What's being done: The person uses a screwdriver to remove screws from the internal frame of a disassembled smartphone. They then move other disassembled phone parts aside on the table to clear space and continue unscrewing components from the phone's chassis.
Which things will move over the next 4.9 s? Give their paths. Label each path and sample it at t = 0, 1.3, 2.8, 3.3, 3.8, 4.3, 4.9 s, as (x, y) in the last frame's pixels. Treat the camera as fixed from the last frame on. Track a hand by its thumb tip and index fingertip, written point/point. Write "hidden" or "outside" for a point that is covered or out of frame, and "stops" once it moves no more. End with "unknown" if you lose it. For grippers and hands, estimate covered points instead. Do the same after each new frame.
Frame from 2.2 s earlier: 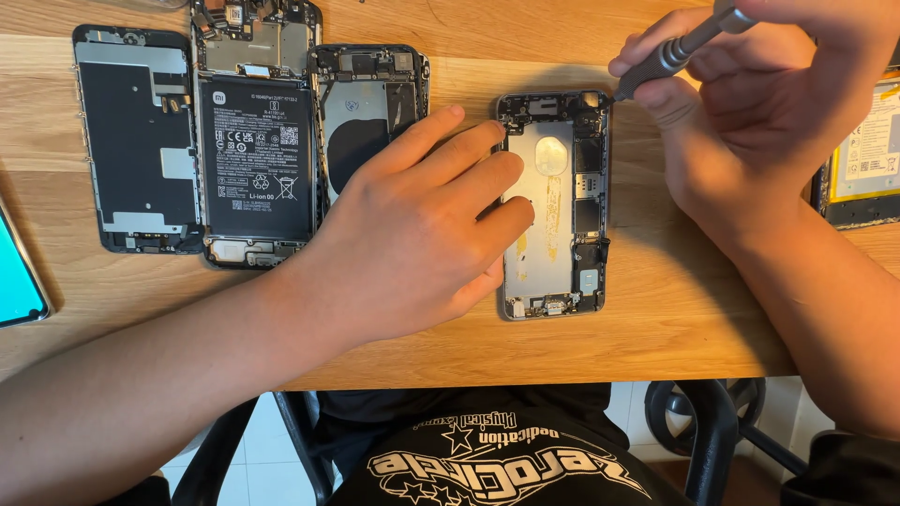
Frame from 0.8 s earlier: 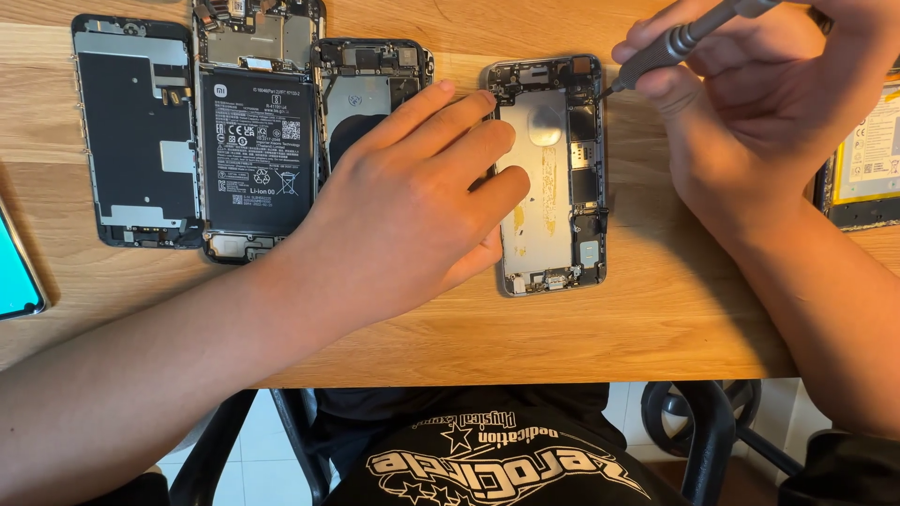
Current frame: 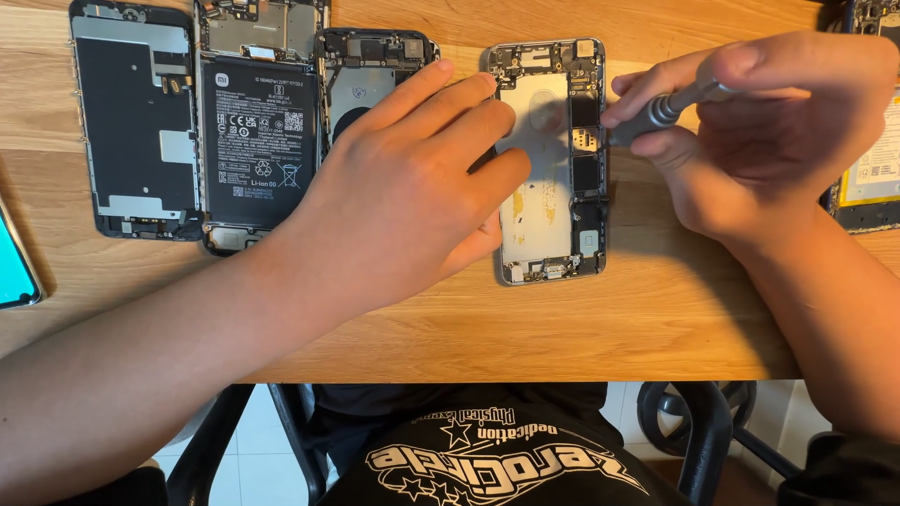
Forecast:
gray metal precision screwdriver: (669, 107) (666, 127) (669, 133) (661, 136) (663, 123) (681, 109) (672, 117)
left hand: (479, 206)/(494, 175) (473, 188)/(488, 180) (491, 203)/(507, 170) (492, 181)/(505, 172) (491, 179)/(503, 171) (491, 194)/(505, 177) (493, 190)/(496, 183)
right hand: (642, 122)/(748, 68) (666, 125)/(754, 98) (648, 140)/(744, 114) (665, 136)/(742, 118) (614, 146)/(738, 102) (655, 115)/(762, 86) (651, 124)/(750, 98)

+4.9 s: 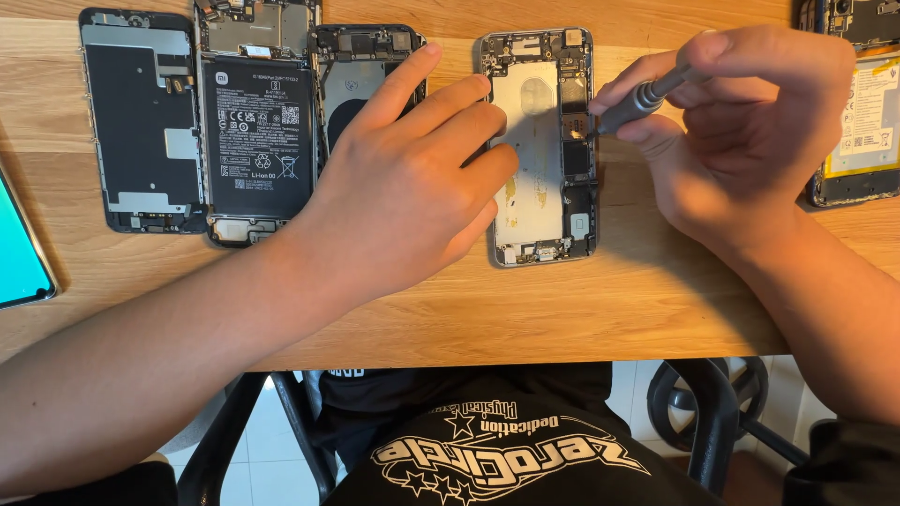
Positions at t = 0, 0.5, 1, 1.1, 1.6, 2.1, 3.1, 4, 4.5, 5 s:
gray metal precision screwdriver: (650, 94) (644, 104) (644, 100) (649, 93) (692, 62) (672, 91) (625, 162) (631, 166) (637, 180) (629, 163)
left hand: (485, 177)/(487, 168) (484, 174)/(491, 166) (486, 178)/(491, 165) (483, 178)/(489, 165) (526, 195)/(546, 175) (546, 178)/(526, 189) (480, 142)/(466, 192) (504, 144)/(487, 188) (501, 249)/(564, 227) (495, 259)/(573, 225)
right hand: (632, 104)/(719, 69) (608, 122)/(712, 79) (621, 123)/(717, 69) (611, 111)/(721, 58) (655, 107)/outside (632, 135)/(755, 34) (606, 177)/(663, 135) (609, 190)/(684, 142) (650, 178)/(690, 151) (609, 193)/(678, 137)

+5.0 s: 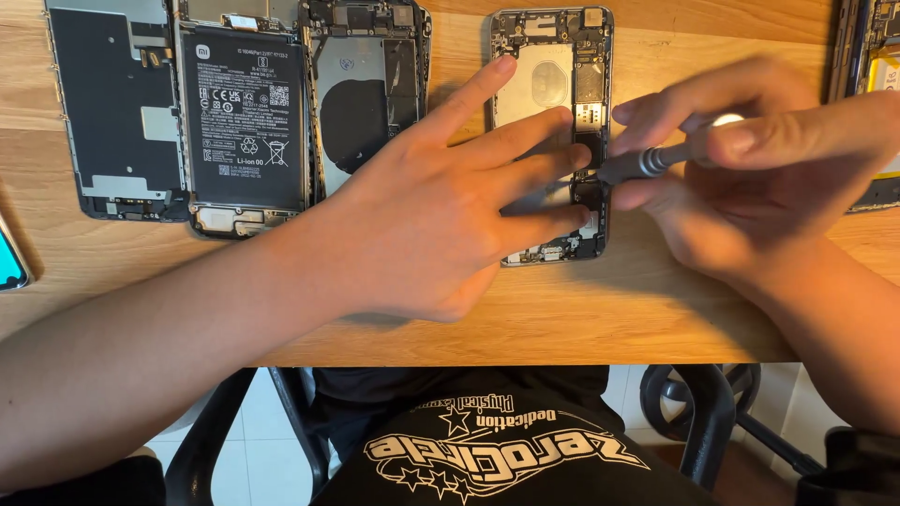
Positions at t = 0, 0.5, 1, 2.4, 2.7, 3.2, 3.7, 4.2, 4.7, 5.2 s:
gray metal precision screwdriver: (655, 160) (646, 158) (643, 165) (690, 122) (675, 136) (665, 147) stops
left hand: (501, 256)/(586, 223) (494, 257)/(585, 219) (495, 256)/(583, 221) (554, 166)/(528, 190) (515, 126)/(488, 166) (493, 111)/(475, 157) (468, 132)/(461, 183) (466, 139)/(467, 181) (486, 134)/(469, 191) (491, 143)/(473, 195)
right hand: (628, 191)/(716, 134) (618, 199)/(720, 129) (635, 174)/(713, 135) (646, 165)/(780, 63) (637, 172)/(733, 100) (640, 170)/(712, 127) (625, 200)/(725, 131) (660, 182)/(748, 129) (676, 156)/(752, 115) (627, 186)/(722, 130)

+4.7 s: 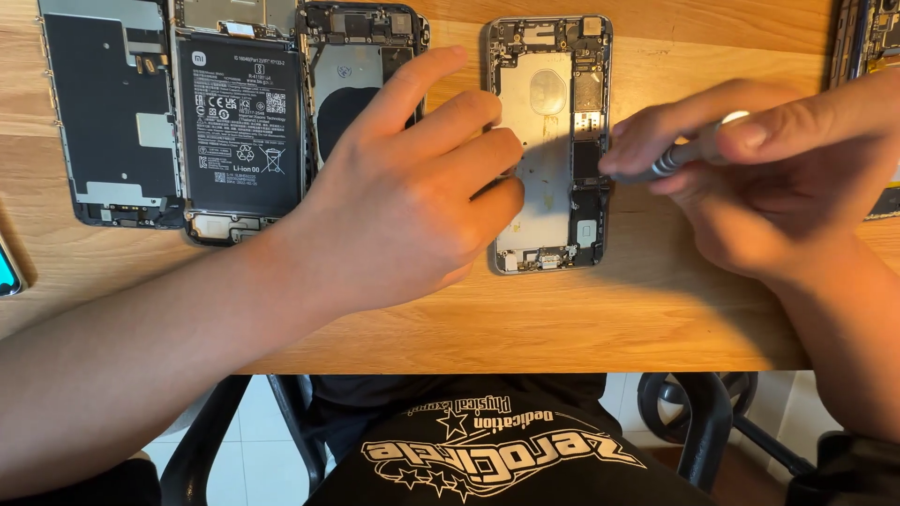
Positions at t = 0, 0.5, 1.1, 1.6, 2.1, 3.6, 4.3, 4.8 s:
gray metal precision screwdriver: (671, 160) (666, 163) (666, 149) (662, 149) (716, 93) (645, 207) (636, 199) (652, 185)
left hand: (485, 143)/(468, 199) (490, 152)/(472, 203) (482, 155)/(470, 204) (478, 154)/(467, 207) (515, 186)/(511, 200) (556, 207)/(545, 213) (540, 200)/(549, 214) (520, 196)/(550, 214)
right hand: (676, 166)/(753, 127) (627, 195)/(723, 142) (634, 181)/(725, 126) (648, 173)/(734, 114) (678, 143)/(810, 18) (618, 260)/(700, 209) (640, 211)/(687, 178) (646, 210)/(722, 151)

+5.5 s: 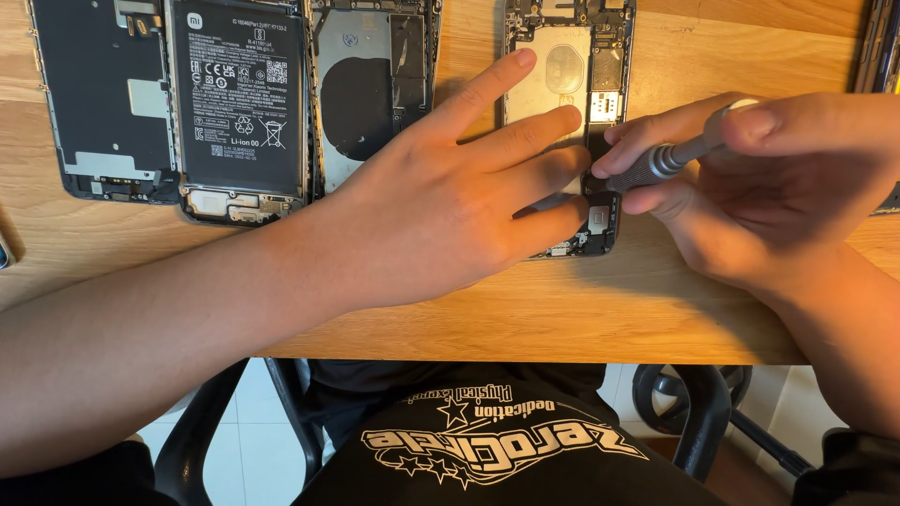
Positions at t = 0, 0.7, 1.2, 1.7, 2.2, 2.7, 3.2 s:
gray metal precision screwdriver: (668, 159) (659, 176) (669, 168) (670, 170) (669, 172) (659, 169) (692, 183)
left hand: (546, 170)/(556, 206) (533, 255)/(602, 217) (542, 235)/(588, 219) (544, 230)/(588, 219) (548, 221)/(585, 226) (541, 240)/(608, 215) (548, 234)/(585, 228)
right hand: (658, 188)/(743, 121) (657, 185)/(732, 155) (687, 190)/(750, 138) (691, 189)/(752, 144) (688, 192)/(743, 151) (647, 199)/(716, 144) (682, 194)/(788, 165)

